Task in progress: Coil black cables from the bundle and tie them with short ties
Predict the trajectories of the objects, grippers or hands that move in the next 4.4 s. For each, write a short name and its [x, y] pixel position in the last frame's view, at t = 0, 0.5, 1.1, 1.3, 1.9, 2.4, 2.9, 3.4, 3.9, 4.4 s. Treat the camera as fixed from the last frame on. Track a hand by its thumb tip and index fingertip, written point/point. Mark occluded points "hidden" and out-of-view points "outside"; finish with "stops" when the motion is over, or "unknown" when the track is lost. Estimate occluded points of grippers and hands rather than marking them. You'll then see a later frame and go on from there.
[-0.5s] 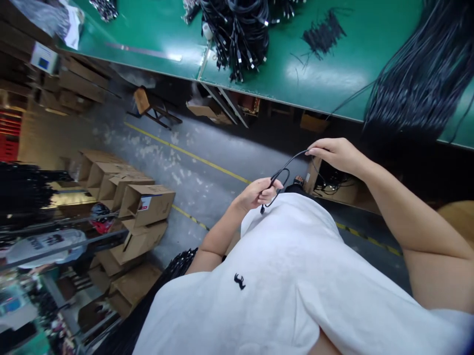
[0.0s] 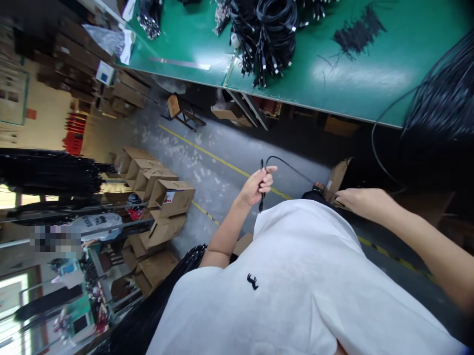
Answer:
black cable: [276, 161] [293, 181] [249, 171] [234, 170] [297, 187] [267, 171] [246, 169] [292, 183] [260, 173] [292, 189]
left hand: [269, 169]/[277, 169] [296, 186]/[299, 196] [224, 155]/[238, 155] [205, 156]/[215, 149] [302, 195]/[300, 207] [242, 155]/[248, 163] [228, 159]/[234, 149] [299, 182]/[301, 195] [232, 159]/[243, 148] [306, 193]/[309, 200]
right hand: [339, 198]/[339, 201] [317, 177]/[317, 184] [354, 192]/[348, 194] [363, 186]/[355, 187] [316, 178]/[312, 182] [380, 177]/[375, 180] [360, 190]/[353, 192] [330, 158]/[323, 163] [370, 176]/[367, 179] [326, 182]/[318, 185]

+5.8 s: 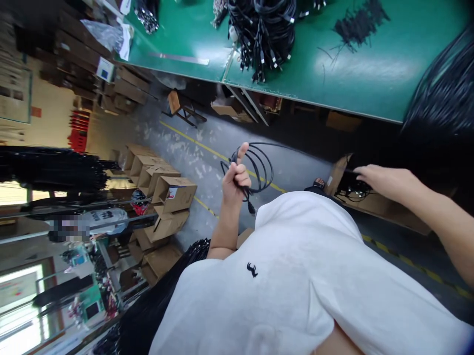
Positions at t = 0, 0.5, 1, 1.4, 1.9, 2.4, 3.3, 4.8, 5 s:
black cable: [253, 168] [295, 188] [296, 198] [288, 203] [283, 209] [294, 165] [302, 113] [276, 147] [277, 155]
left hand: [238, 158]/[247, 148] [306, 206]/[307, 210] [301, 196]/[295, 194] [281, 195]/[279, 199] [280, 207]/[279, 207] [296, 169]/[289, 173] [295, 106]/[294, 126] [281, 137]/[283, 142] [285, 136]/[283, 142]
right hand: [362, 177]/[356, 172] [313, 182]/[298, 176] [300, 188]/[302, 188] [296, 196]/[296, 197] [288, 205]/[283, 193] [294, 170]/[298, 172] [324, 78]/[325, 81] [279, 137]/[280, 138] [282, 137]/[282, 139]

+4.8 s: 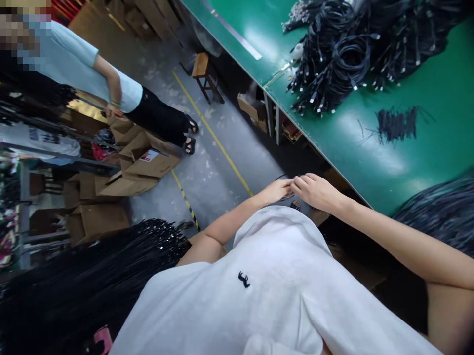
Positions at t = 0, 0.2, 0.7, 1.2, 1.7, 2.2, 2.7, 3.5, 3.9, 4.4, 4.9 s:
black cable: [287, 192] [284, 200] [288, 184] [293, 186] [289, 178] [293, 157] [352, 173] [375, 133] [381, 40] [352, 53] [356, 51]
short black tie: hidden hidden hidden hidden hidden hidden [343, 168] [374, 115] [375, 18] hidden hidden
left hand: [297, 187]/[296, 192] [301, 189]/[295, 192] [293, 181]/[304, 162] [297, 171]/[299, 161] [298, 167]/[297, 157] [305, 161]/[310, 162] [341, 178]/[340, 180] [362, 116]/[363, 122] [356, 37]/[355, 40] [343, 56]/[336, 44] [343, 87]/[341, 83]
right hand: [296, 187]/[296, 188] [298, 188]/[297, 188] [299, 173]/[300, 174] [299, 166]/[299, 170] [298, 162]/[298, 167] [307, 160]/[313, 167] [332, 176]/[342, 188] [384, 127]/[380, 136] [399, 28]/[393, 36] [360, 56]/[366, 53] [338, 190]/[335, 190]

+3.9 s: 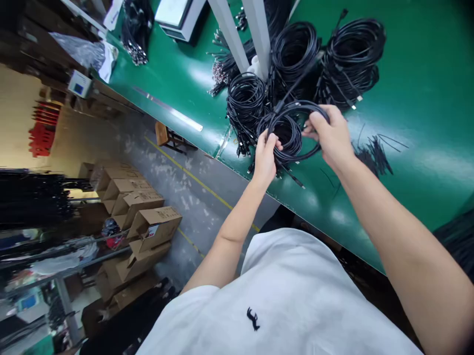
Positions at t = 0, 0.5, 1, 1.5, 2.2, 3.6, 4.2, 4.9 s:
black cable: [296, 130] [277, 133] [281, 134] stops
black cable: hidden hidden hidden hidden [441, 296] outside outside [272, 295]
left hand: [270, 133]/[272, 127] [270, 140]/[258, 126] [282, 180]/[279, 167] [361, 305]/[365, 300] [326, 333]/[333, 327] outside outside [246, 300]/[251, 301]
right hand: [308, 116]/[308, 115] [287, 131]/[293, 118] [334, 248]/[331, 247] [404, 293]/[400, 291] [438, 291]/[436, 292] outside outside unknown

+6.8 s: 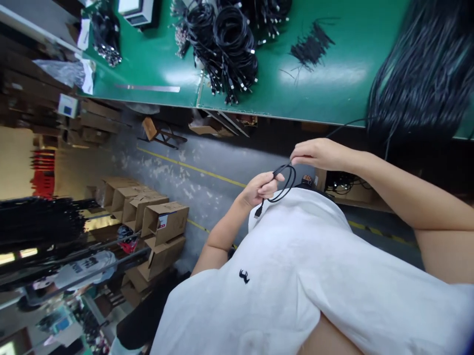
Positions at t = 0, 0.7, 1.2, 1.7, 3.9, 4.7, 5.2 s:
black cable: [281, 182] [282, 184] [280, 176] [212, 162] [267, 154] [211, 201] [246, 184]
left hand: [275, 173]/[281, 180] [274, 179]/[285, 183] [249, 165]/[259, 167] [183, 163]/[178, 152] [258, 155]/[266, 160] [204, 195]/[197, 199] [249, 188]/[257, 190]
right hand: [293, 159]/[293, 164] [342, 133]/[339, 134] [385, 124]/[383, 128] [363, 162]/[360, 175] unknown

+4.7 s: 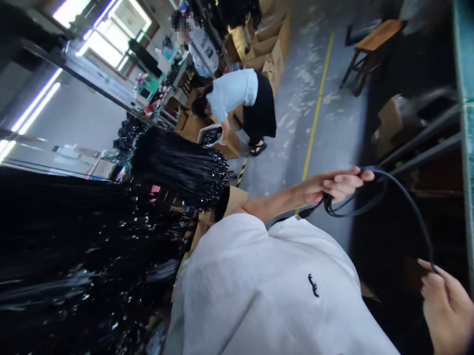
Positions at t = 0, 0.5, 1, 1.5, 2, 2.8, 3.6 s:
black cable: [361, 192] [385, 232] [393, 254] [377, 223] [408, 276] [416, 231] [382, 232]
left hand: [363, 177]/[369, 177] [388, 243]/[374, 245] [408, 252]/[389, 253] [385, 196]/[399, 213] [425, 303]/[393, 287] [447, 242]/[429, 244] [421, 205]/[413, 222]

